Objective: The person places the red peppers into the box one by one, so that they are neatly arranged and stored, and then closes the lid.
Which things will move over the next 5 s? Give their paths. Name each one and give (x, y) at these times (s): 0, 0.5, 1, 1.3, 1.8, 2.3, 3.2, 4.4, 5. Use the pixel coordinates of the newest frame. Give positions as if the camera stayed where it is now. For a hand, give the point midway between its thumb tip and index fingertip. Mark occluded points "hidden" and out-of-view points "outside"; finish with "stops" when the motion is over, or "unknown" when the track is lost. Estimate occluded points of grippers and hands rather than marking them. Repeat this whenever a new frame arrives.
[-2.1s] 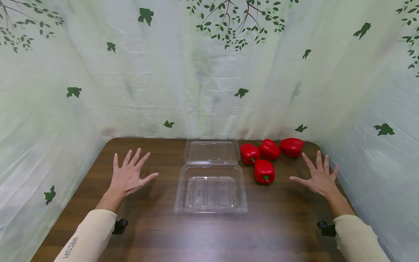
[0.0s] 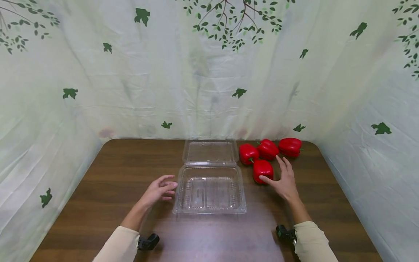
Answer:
red bell pepper: (263, 172) (263, 172) (262, 170) (263, 170) (262, 170) (262, 169) (264, 169) (264, 165) (254, 165)
left hand: (170, 180) (172, 186) (173, 187) stops
right hand: (264, 166) (255, 168) (251, 170) (251, 171) (251, 171) (251, 170) (257, 168) (260, 164) (251, 164)

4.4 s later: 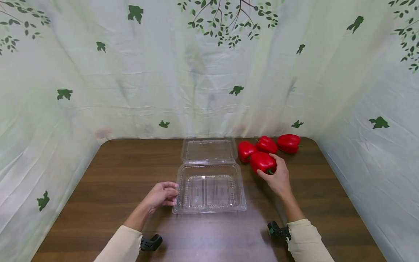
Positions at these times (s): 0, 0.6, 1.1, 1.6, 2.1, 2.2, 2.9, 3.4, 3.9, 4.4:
red bell pepper: (263, 162) (252, 162) (241, 165) (229, 170) (217, 174) (216, 174) (204, 186) (198, 192) (196, 195) (194, 196)
right hand: (258, 162) (249, 162) (238, 164) (227, 168) (215, 172) (214, 172) (202, 183) (196, 189) (193, 193) (192, 194)

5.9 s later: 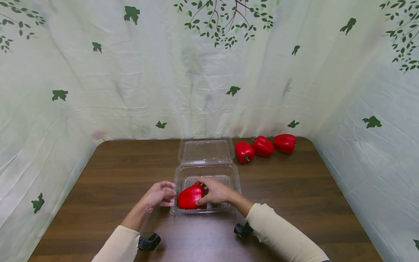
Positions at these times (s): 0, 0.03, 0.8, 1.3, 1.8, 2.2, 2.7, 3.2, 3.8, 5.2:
right hand: (188, 194) (188, 194) (188, 192) (198, 176) (224, 150) (237, 147) (238, 149) (238, 150) (239, 150) (242, 150)

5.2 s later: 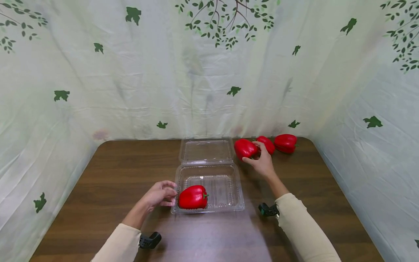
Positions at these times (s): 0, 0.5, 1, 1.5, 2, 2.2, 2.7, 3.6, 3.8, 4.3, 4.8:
red bell pepper: (245, 149) (240, 151) (232, 158) (226, 167) (224, 174) (224, 176) (223, 180) (222, 188) (222, 189) (221, 193) (220, 194)
right hand: (243, 150) (238, 152) (232, 159) (226, 166) (224, 171) (223, 174) (221, 177) (219, 186) (218, 187) (217, 189) (218, 191)

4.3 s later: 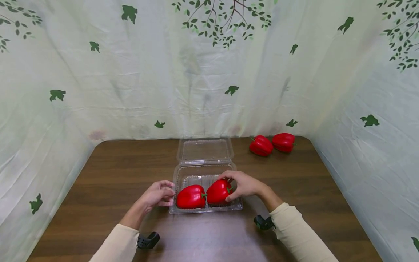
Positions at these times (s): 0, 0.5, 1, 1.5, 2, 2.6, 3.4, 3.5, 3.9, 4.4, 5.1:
right hand: (216, 189) (216, 191) (214, 192) (214, 193) (214, 192) (223, 166) (242, 145) (244, 143) (247, 138) (249, 139) (251, 142)

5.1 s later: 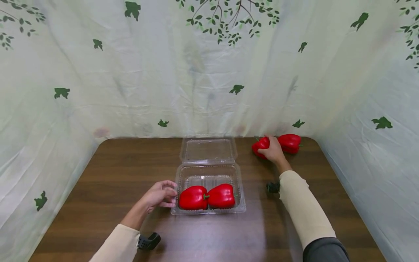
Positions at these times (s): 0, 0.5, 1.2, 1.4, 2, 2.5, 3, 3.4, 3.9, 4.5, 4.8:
red bell pepper: (262, 147) (258, 150) (257, 152) (256, 153) (254, 154) (252, 154) (248, 155) (241, 157) (232, 159) (222, 163) (216, 164)
right hand: (256, 143) (253, 145) (253, 149) (252, 150) (250, 151) (249, 151) (246, 152) (238, 154) (229, 155) (220, 159) (214, 160)

